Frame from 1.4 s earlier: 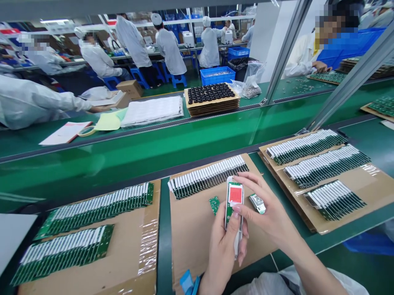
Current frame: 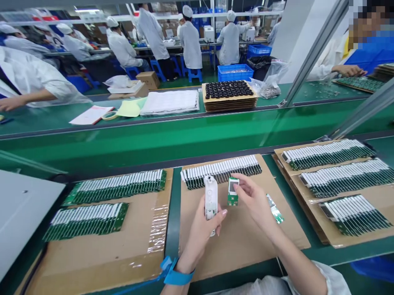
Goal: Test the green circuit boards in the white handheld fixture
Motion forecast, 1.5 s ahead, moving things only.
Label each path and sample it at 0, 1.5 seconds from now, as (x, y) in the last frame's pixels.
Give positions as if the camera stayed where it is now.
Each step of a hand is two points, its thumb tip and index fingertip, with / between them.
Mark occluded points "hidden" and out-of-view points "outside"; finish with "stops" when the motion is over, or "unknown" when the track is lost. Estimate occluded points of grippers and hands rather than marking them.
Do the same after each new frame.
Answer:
white handheld test fixture: (211, 205) (245, 218)
green circuit board with display: (233, 191) (245, 204)
left hand: (227, 208)/(220, 204) (250, 211)/(254, 217)
right hand: (235, 186)/(231, 176) (250, 206)/(246, 181)

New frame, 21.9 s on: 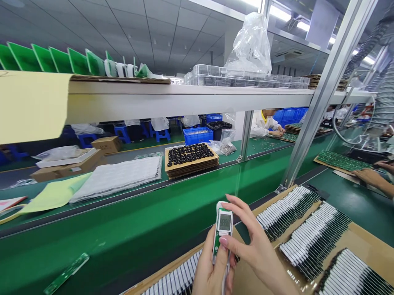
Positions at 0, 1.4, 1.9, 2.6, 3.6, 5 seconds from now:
white handheld test fixture: (223, 244) (211, 243) (216, 248) (221, 248) (225, 257) (172, 243)
green circuit board with display: (223, 232) outside hidden hidden hidden hidden
green circuit board with display: hidden hidden (228, 244) (222, 234) (225, 236) hidden
left hand: (228, 238)/(221, 224) (220, 249)/(212, 224) (232, 257)/(219, 225) (231, 241)/(224, 221) (230, 242)/(230, 230) (185, 231)/(184, 223)
right hand: (224, 232)/(223, 208) outside (229, 234)/(224, 230) (231, 222)/(226, 211) (230, 239)/(228, 210) unknown

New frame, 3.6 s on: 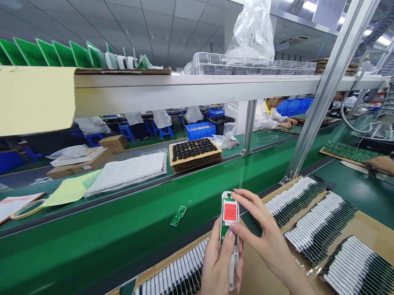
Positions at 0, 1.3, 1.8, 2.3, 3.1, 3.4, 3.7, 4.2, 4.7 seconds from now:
white handheld test fixture: (230, 240) (180, 228) (196, 225) (209, 223) (224, 232) (227, 234) (226, 235) (226, 237) (203, 226)
green circuit board with display: (179, 216) hidden (212, 191) (231, 198) (224, 217) (226, 220) (226, 219) (227, 220) outside
left hand: (235, 226)/(234, 216) (191, 217)/(191, 211) unknown

